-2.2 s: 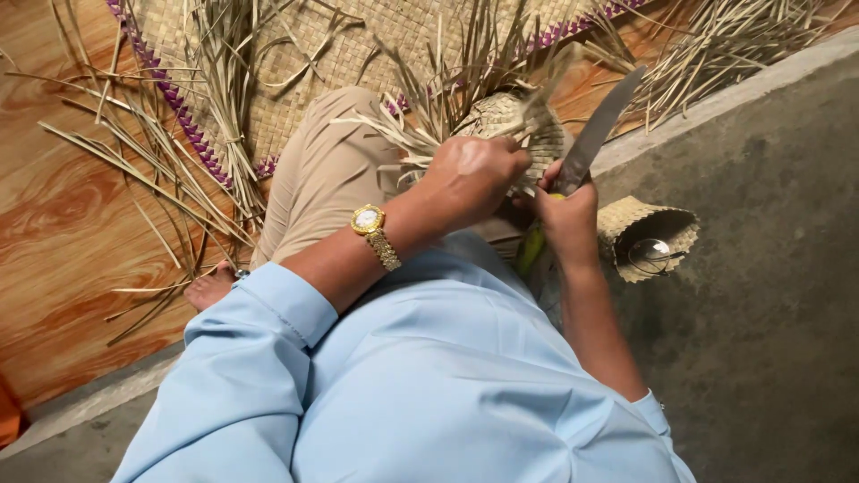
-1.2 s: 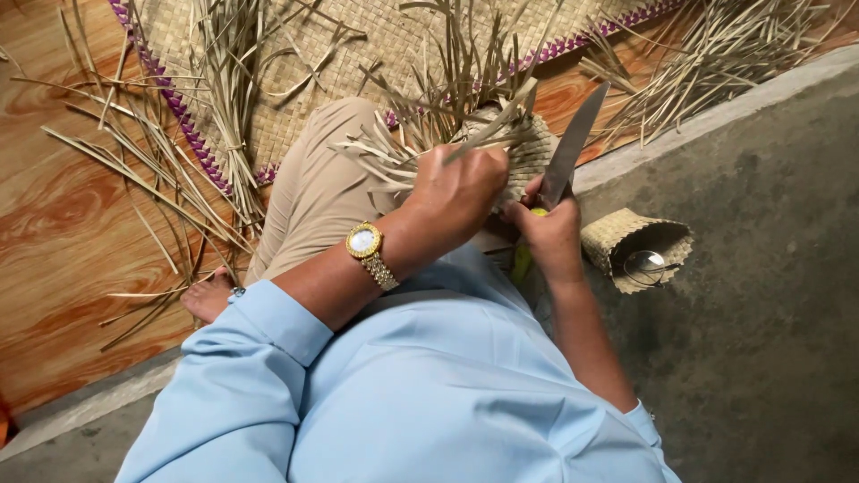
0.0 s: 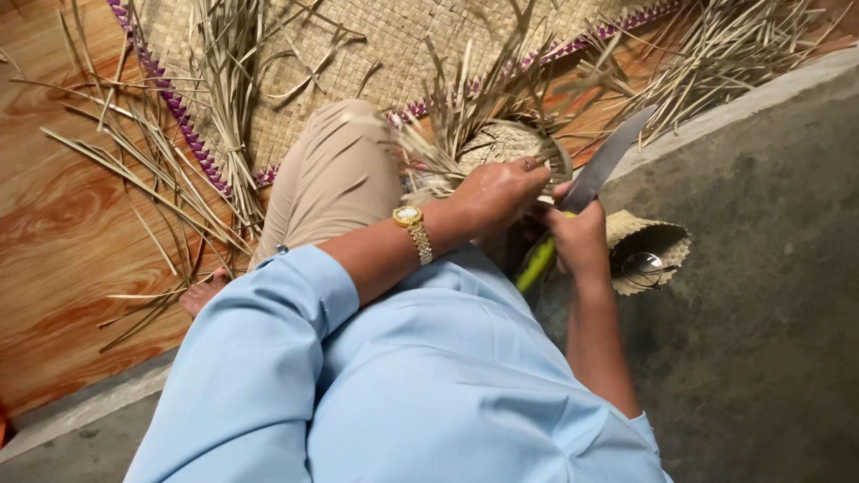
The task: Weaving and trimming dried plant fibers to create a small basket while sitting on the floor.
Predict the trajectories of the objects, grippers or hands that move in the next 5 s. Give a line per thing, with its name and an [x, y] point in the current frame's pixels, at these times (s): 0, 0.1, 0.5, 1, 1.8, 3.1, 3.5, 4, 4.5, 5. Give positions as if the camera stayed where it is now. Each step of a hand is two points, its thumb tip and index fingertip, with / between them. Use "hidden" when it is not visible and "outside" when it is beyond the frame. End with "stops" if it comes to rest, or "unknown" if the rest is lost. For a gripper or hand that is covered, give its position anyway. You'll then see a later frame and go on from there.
knife with yellow-green handle: [577, 199] [573, 208] [569, 259] [556, 258] [562, 254] [550, 231] [535, 217] [540, 214] stops
left hand: [528, 197]/[537, 186] [533, 199]/[538, 185] [523, 183]/[520, 173] [520, 187]/[514, 176] [518, 190]/[516, 182] [519, 194]/[520, 188] [518, 206]/[520, 199] [506, 178]/[510, 168] [504, 181]/[502, 176] [506, 182]/[498, 175]
right hand: [535, 205]/[550, 191] [540, 212]/[550, 198] [562, 245]/[556, 251] [551, 250]/[544, 230] [560, 246]/[557, 223] [543, 222]/[540, 200] [529, 210]/[526, 189] [537, 207]/[535, 196] [541, 206]/[540, 202] [539, 206]/[538, 204]

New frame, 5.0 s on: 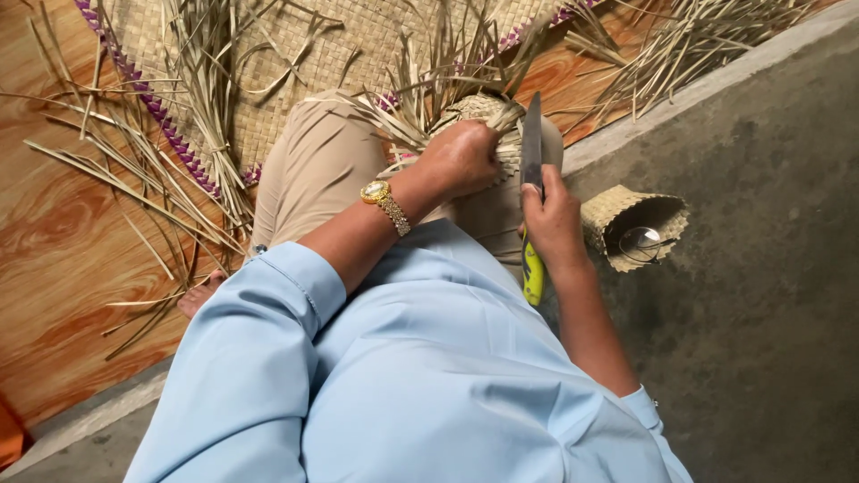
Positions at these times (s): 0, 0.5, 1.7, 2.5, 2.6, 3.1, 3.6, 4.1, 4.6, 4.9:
knife with yellow-green handle: [532, 196] [531, 203] [525, 206] [526, 199] [526, 200] [563, 164] [567, 162] [563, 164] [559, 166] [557, 169]
unfinished woven basket with loose fiber ends: [481, 137] [485, 141] [487, 142] [488, 136] [487, 135] [513, 111] [507, 131] [509, 136] [503, 140] [503, 140]
left hand: [494, 164]/[485, 157] [499, 162]/[489, 153] [493, 168]/[496, 158] [487, 153]/[479, 139] [482, 154]/[476, 139] [514, 118]/[508, 123] [473, 98]/[499, 99] [496, 149]/[489, 156] [511, 118]/[522, 114] [508, 151]/[504, 147]
right hand: [527, 187]/[527, 185] [526, 195]/[525, 190] [519, 201]/[519, 194] [521, 191]/[520, 187] [523, 191]/[521, 185] [519, 158]/[562, 133] [526, 162]/[560, 140] [522, 161]/[557, 153] stops

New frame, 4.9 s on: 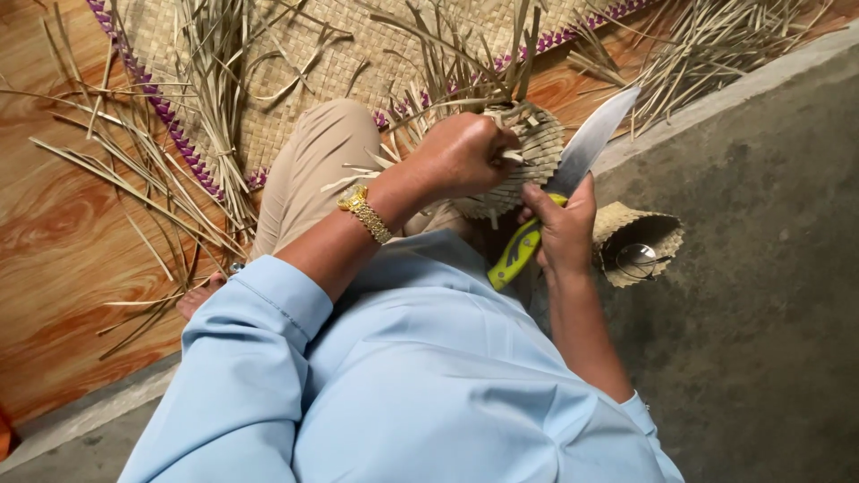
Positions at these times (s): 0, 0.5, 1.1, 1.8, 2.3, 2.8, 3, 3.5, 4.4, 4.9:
knife with yellow-green handle: [561, 186] [557, 191] [555, 259] [555, 253] [547, 239] [537, 239] [531, 236] [532, 234] [568, 221] [599, 186]
unfinished woven basket with loose fiber ends: [509, 156] [500, 156] [490, 162] [489, 162] [489, 161] [486, 159] [483, 155] [484, 167] [487, 161] [526, 159]
small bunch of fiber trimmings: hidden hidden hidden hidden hidden hidden [474, 169] [387, 21] [313, 53] [313, 53]
left hand: [514, 168]/[510, 163] [517, 189]/[504, 177] [514, 198]/[519, 182] [510, 201]/[512, 182] [511, 203]/[512, 184] [513, 199]/[507, 192] [519, 215]/[521, 206] [417, 42]/[408, 51] [484, 188]/[488, 169] [536, 234]/[535, 234]
right hand: [524, 182]/[557, 176] [522, 183]/[552, 177] [550, 254]/[553, 270] [553, 253]/[561, 265] [546, 237]/[553, 248] [531, 235]/[538, 243] [528, 231]/[531, 227] [523, 231]/[531, 240] [550, 215]/[560, 216] [558, 188]/[591, 168]

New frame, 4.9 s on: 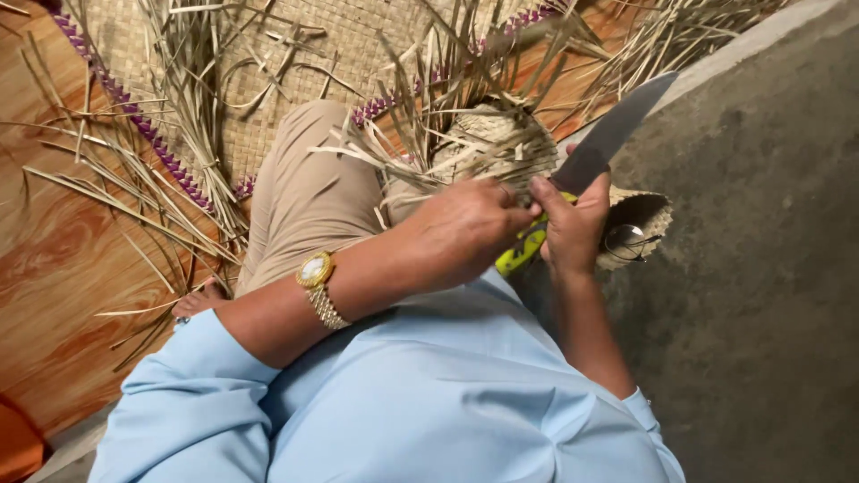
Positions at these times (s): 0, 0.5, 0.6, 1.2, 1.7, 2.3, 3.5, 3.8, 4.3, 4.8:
knife with yellow-green handle: [574, 174] [571, 186] [572, 196] [549, 207] [568, 179] [547, 188] [526, 269] [522, 269] [512, 241] [503, 228]
unfinished woven basket with loose fiber ends: [497, 153] [495, 155] [495, 157] [486, 160] [491, 146] [482, 147] stops
left hand: [508, 230]/[506, 230] [468, 187]/[485, 187] [470, 212]/[484, 217] [486, 184]/[514, 151] [484, 209]/[483, 213] [484, 196]/[482, 196] [485, 176]/[489, 182] [481, 179]/[480, 184] [472, 165]/[474, 164] [471, 171]/[472, 162]
right hand: [533, 179]/[565, 156] [527, 191]/[556, 183] [524, 205]/[548, 207] [505, 216]/[529, 197] [534, 182]/[552, 173] [521, 184]/[538, 174] [514, 281]/[519, 271] [520, 278]/[518, 279] [506, 233]/[505, 244] [497, 222]/[500, 236]

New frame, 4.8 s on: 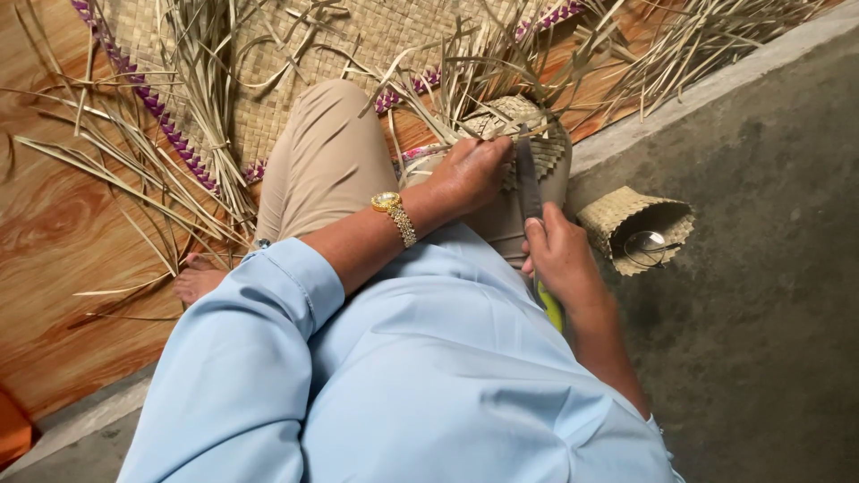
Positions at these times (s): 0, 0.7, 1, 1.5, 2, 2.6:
knife with yellow-green handle: [536, 228] [527, 216] [526, 216] stops
left hand: [501, 167]/[502, 159] [482, 154]/[488, 134] [493, 164]/[494, 157] [499, 157]/[487, 156] [503, 174]/[504, 171] [474, 148]/[480, 135]
right hand: [530, 222]/[531, 236] [518, 213]/[520, 226] [518, 214]/[520, 228] [516, 217]/[519, 232] [510, 212]/[515, 222] [513, 212]/[515, 222]

